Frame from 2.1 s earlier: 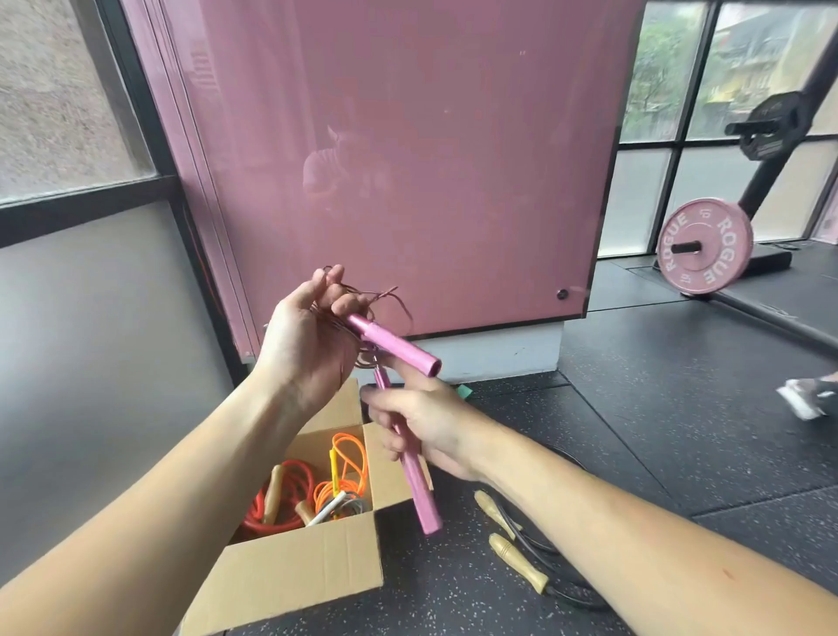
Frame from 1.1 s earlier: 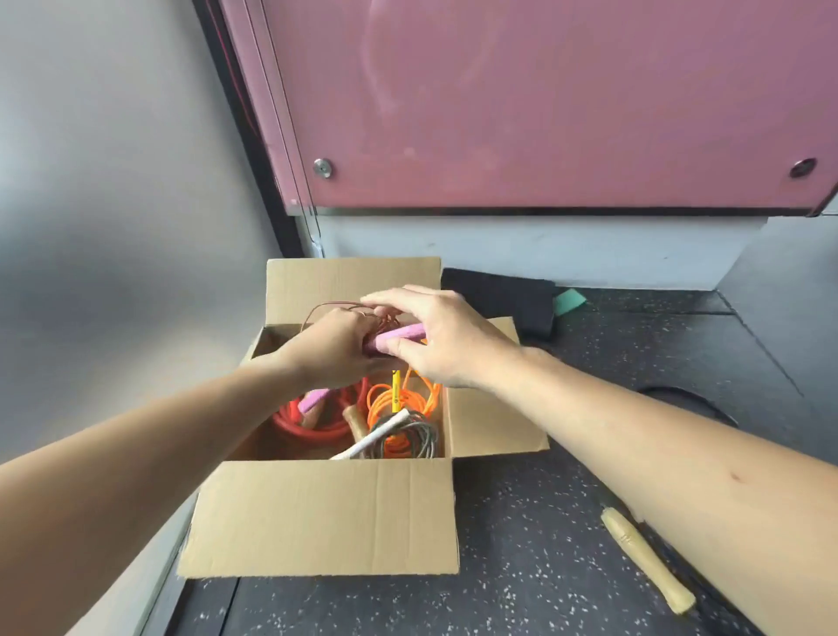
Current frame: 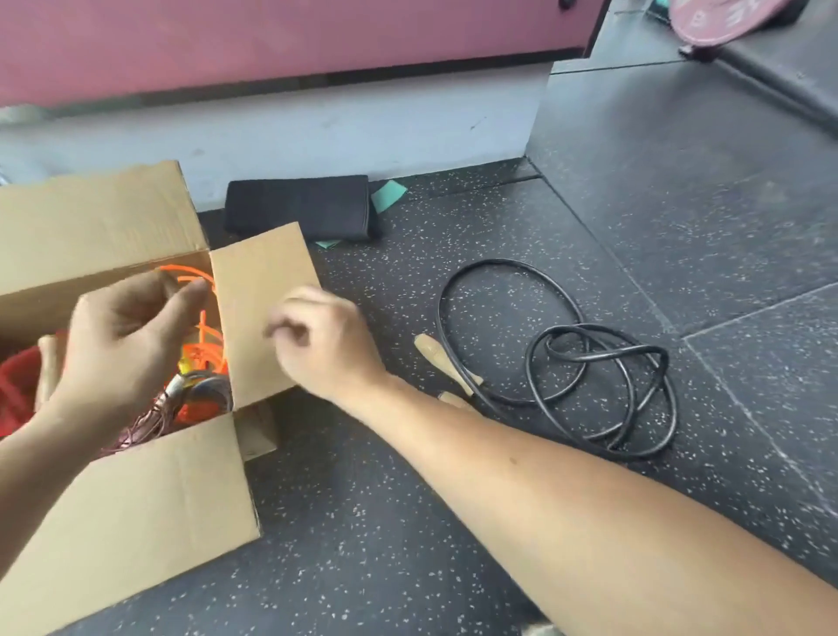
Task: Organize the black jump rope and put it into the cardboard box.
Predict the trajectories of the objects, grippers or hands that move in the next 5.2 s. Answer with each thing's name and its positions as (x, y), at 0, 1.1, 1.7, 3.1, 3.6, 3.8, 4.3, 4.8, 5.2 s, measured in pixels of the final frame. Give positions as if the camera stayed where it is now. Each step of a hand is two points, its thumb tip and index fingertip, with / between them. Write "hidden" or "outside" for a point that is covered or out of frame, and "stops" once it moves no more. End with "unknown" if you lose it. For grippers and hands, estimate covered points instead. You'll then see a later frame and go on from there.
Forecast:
black jump rope with wooden handles: (557, 361) outside hidden hidden hidden hidden hidden hidden hidden
right hand: (299, 333)/(279, 340) outside unknown

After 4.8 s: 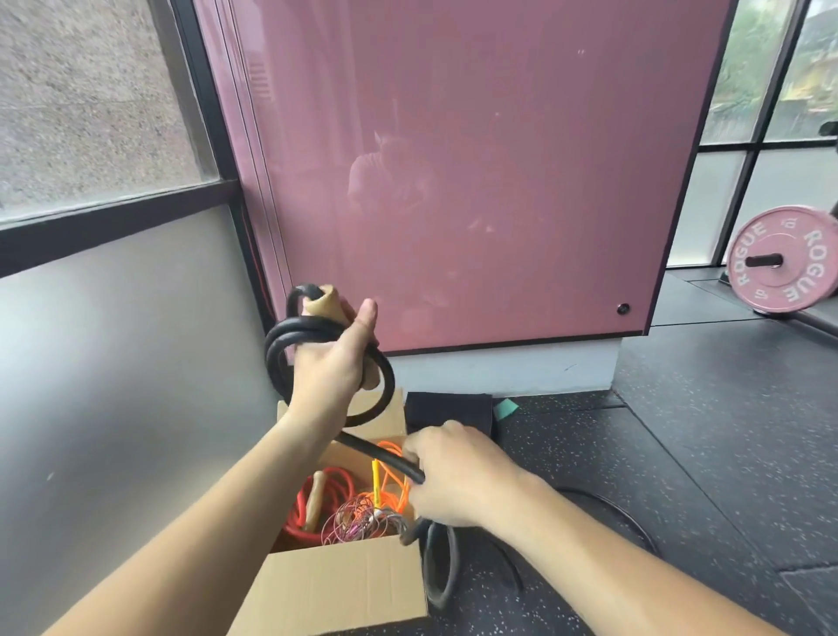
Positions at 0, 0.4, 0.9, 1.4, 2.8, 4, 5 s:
black jump rope with wooden handles: (334, 367) (361, 398) (378, 465) (360, 441) (349, 353) (454, 447) (398, 499)
left hand: (363, 297)/(355, 316) (455, 404)/(414, 388) (391, 491)/(423, 483) (380, 471)/(383, 439) (365, 298)/(342, 296) (473, 464)/(509, 436) (458, 538)/(425, 523)
right hand: (420, 490)/(416, 487) (452, 417)/(466, 426) (485, 379)/(531, 395) (569, 310)/(589, 352) (407, 491)/(420, 501) (480, 402)/(487, 419) (480, 395)/(507, 396)

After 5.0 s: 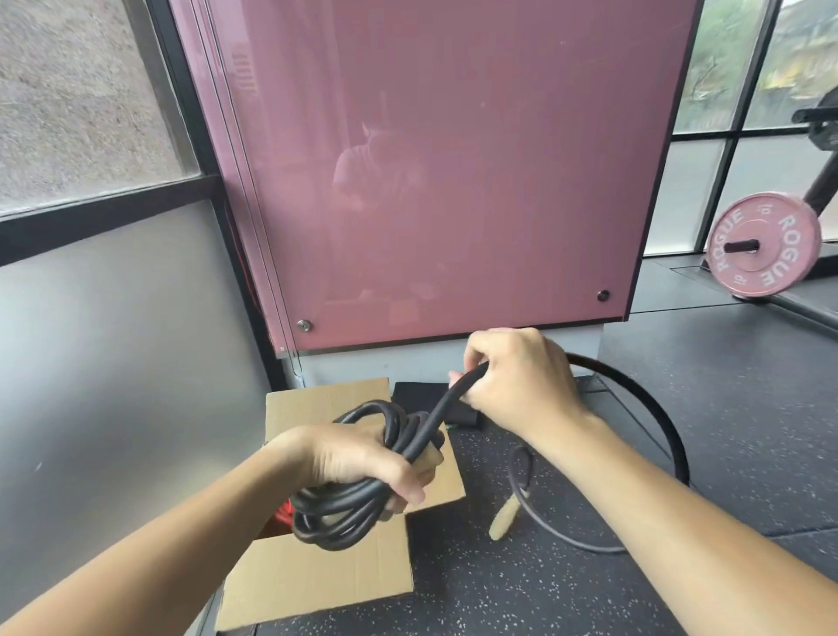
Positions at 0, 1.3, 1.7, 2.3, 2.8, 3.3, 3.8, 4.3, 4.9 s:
black jump rope with wooden handles: (373, 472) (359, 476) (396, 468) (393, 402) (436, 394) (421, 370) (352, 335) (396, 434) (403, 459)
right hand: (453, 375)/(477, 374) (448, 417)/(453, 399) (453, 454)/(433, 442) (425, 397)/(411, 401) (468, 386)/(479, 390) (484, 341)/(460, 387) (363, 516)/(370, 479) (463, 414)/(440, 414) (413, 382)/(415, 379)

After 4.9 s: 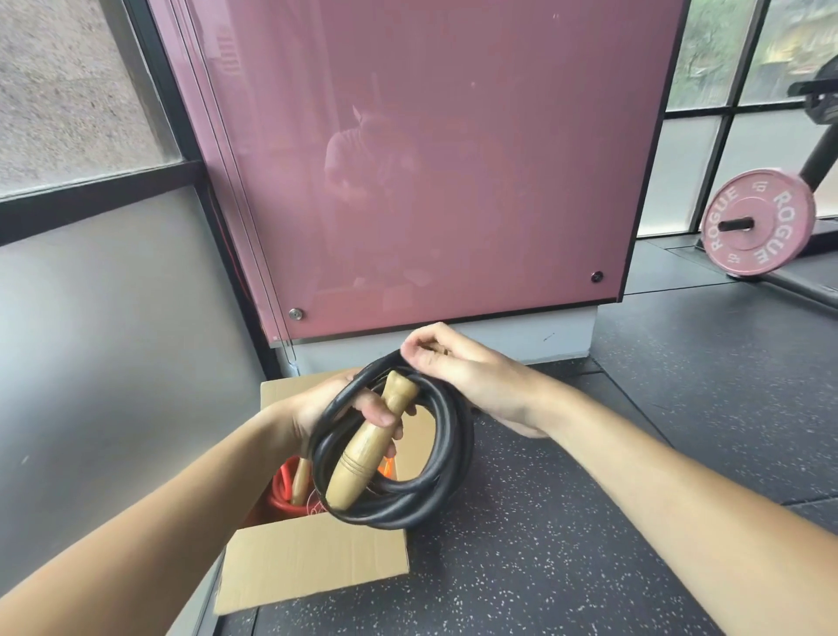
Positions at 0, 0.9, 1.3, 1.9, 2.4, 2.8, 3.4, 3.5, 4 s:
black jump rope with wooden handles: (390, 442) (406, 444) (436, 420) (419, 431) (433, 407) (418, 385) (417, 378) (406, 387) (352, 411)
left hand: (394, 443)/(409, 431) (382, 391)/(411, 405) (425, 438)/(432, 348) (406, 434)/(422, 350) (420, 424)/(421, 330) (414, 395)/(407, 316) (422, 388)/(401, 320) (416, 393)/(396, 328) (342, 429)/(338, 370)
right hand: (398, 365)/(401, 362) (439, 404)/(421, 356) (458, 398)/(460, 354) (472, 384)/(475, 385) (455, 359)/(454, 351) (453, 319)/(416, 370) (426, 414)/(458, 332) (435, 423)/(450, 337) (419, 456)/(378, 376)

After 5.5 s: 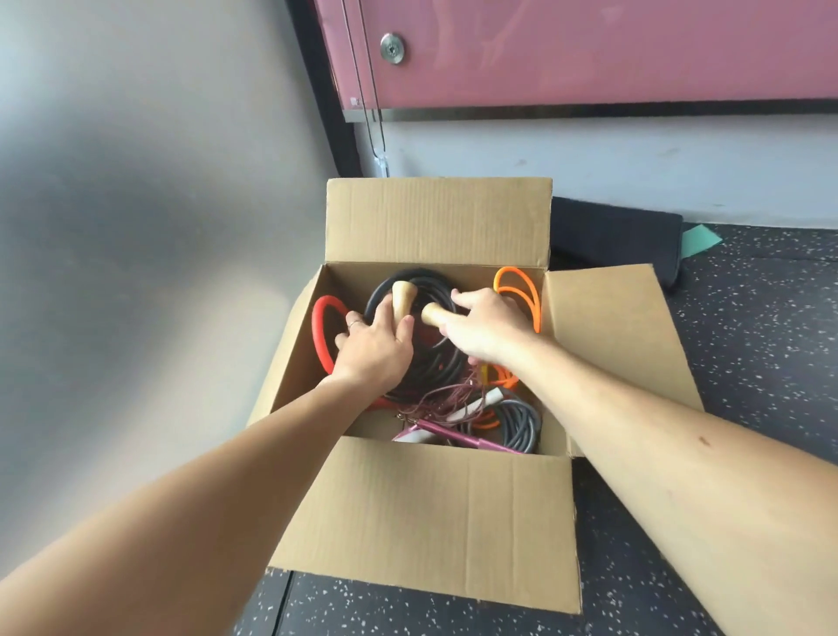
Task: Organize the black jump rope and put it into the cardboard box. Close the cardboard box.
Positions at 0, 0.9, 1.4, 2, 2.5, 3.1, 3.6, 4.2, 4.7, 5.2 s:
black jump rope with wooden handles: (419, 325) (433, 340) (574, 339) stops
cardboard box: (432, 380) (432, 380) (432, 380) (432, 379) (548, 386) (552, 390) (550, 367) (544, 355) (548, 371) (552, 388)
left hand: (404, 316)/(385, 293) (409, 351)/(373, 311) (392, 335)/(382, 323) (304, 386)/(298, 369) (390, 382)/(370, 402) (398, 440)/(473, 398) (449, 387)/(431, 400) (490, 373)/(444, 239) (500, 361)/(430, 235) (564, 447)/(525, 336)
right hand: (431, 311)/(449, 289) (494, 375)/(490, 343) (500, 398)/(493, 373) (667, 392)/(684, 362) (785, 328)/(788, 308) (736, 450)/(638, 392) (680, 404)/(674, 392) (610, 375)/(636, 230) (639, 365)/(659, 301) (563, 454)/(614, 351)

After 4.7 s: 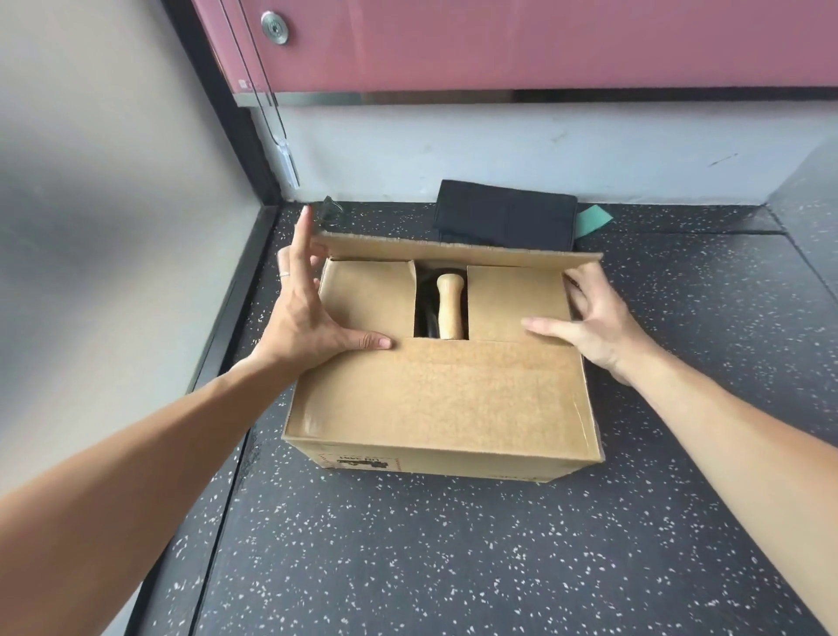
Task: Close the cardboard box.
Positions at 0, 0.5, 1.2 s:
cardboard box: (443, 348) (446, 364) (446, 365)
left hand: (393, 341)/(317, 221) (452, 417)/(422, 316) (451, 450)/(423, 361)
right hand: (520, 334)/(541, 274) (449, 423)/(503, 323) (467, 451)/(513, 365)

